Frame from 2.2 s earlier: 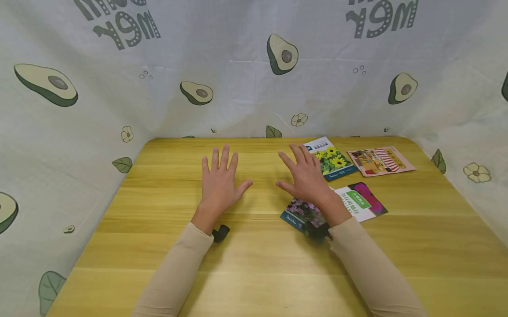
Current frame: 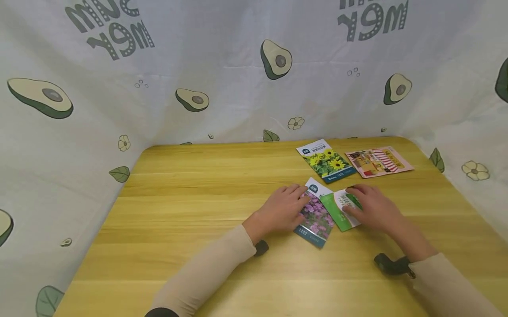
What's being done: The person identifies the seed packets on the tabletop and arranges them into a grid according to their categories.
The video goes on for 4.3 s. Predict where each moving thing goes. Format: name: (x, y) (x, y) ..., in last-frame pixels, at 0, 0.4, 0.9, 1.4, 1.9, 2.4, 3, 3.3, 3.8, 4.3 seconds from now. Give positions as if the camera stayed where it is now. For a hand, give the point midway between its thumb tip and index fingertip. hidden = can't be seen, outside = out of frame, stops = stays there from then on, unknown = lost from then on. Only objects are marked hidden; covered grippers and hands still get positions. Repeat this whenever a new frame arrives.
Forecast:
pink-flower seed packet: (314, 214) (314, 214) (315, 214) (314, 214) (314, 214) (314, 214) (313, 213) (310, 213) (301, 212) (300, 212)
left hand: (318, 208) (324, 211) (334, 217) (333, 222) (335, 225) (336, 226) (335, 225) (332, 225) (319, 221) (321, 219)

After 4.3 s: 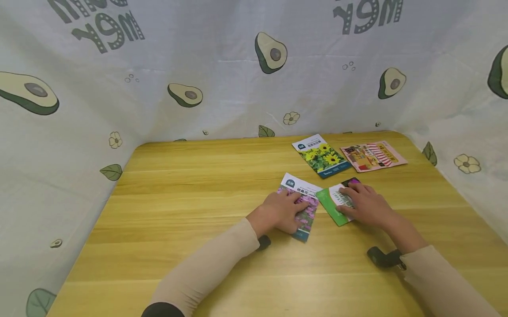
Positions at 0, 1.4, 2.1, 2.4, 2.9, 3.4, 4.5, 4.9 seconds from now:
pink-flower seed packet: (296, 208) (284, 206) (273, 206) (268, 207) (264, 208) (262, 209) (254, 209) (248, 210)
left hand: (317, 214) (304, 212) (295, 214) (290, 214) (286, 216) (283, 216) (275, 216) (269, 217)

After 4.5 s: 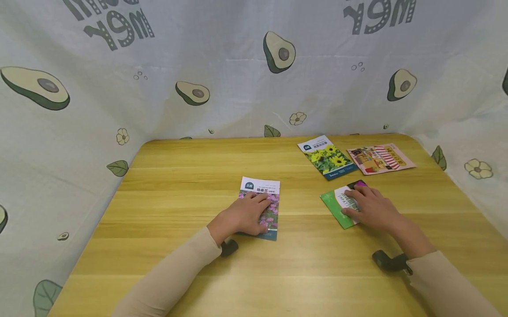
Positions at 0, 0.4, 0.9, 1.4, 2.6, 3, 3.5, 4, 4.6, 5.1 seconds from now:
pink-flower seed packet: (259, 209) (252, 210) (243, 212) (234, 215) (221, 217) stops
left hand: (279, 216) (274, 217) (265, 219) (256, 222) (240, 223) stops

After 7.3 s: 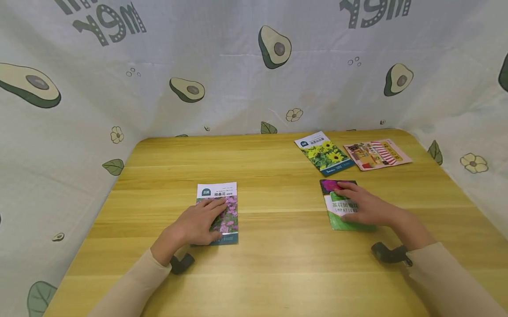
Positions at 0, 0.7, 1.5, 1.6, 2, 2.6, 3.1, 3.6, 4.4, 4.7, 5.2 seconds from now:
green and white impatiens seed packet: (345, 205) (337, 204) (332, 204) (331, 205) (326, 205) (322, 205) (319, 205) (315, 205) (310, 204) (306, 204) (302, 205)
right hand: (347, 207) (338, 206) (332, 206) (332, 207) (327, 207) (324, 207) (321, 206) (316, 206) (310, 206) (310, 205) (306, 207)

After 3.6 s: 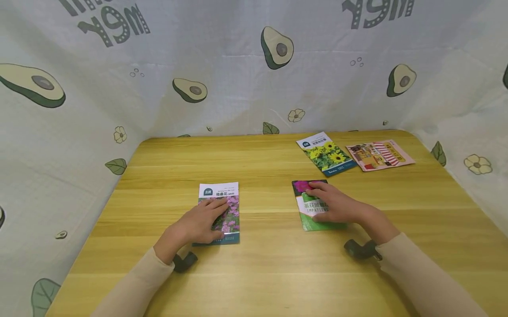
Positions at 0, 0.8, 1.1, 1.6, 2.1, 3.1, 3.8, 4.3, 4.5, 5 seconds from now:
green and white impatiens seed packet: (317, 205) (312, 205) (308, 205) (303, 205) (300, 206) (288, 210) (280, 213) (275, 214) (274, 214) (269, 215)
right hand: (318, 206) (312, 206) (312, 206) (307, 207) (303, 208) (292, 210) (284, 214) (280, 215) (277, 215) (272, 216)

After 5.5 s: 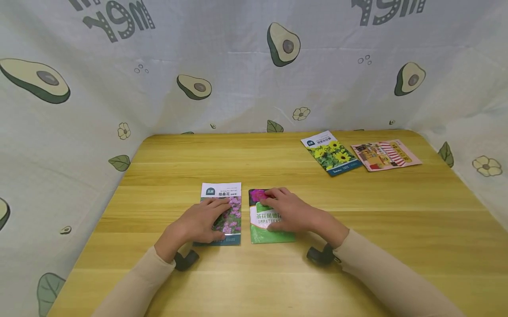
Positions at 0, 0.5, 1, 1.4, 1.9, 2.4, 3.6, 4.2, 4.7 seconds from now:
right hand: (272, 216) (271, 216) (280, 204) (299, 186) (316, 169) (328, 157) (339, 159) stops

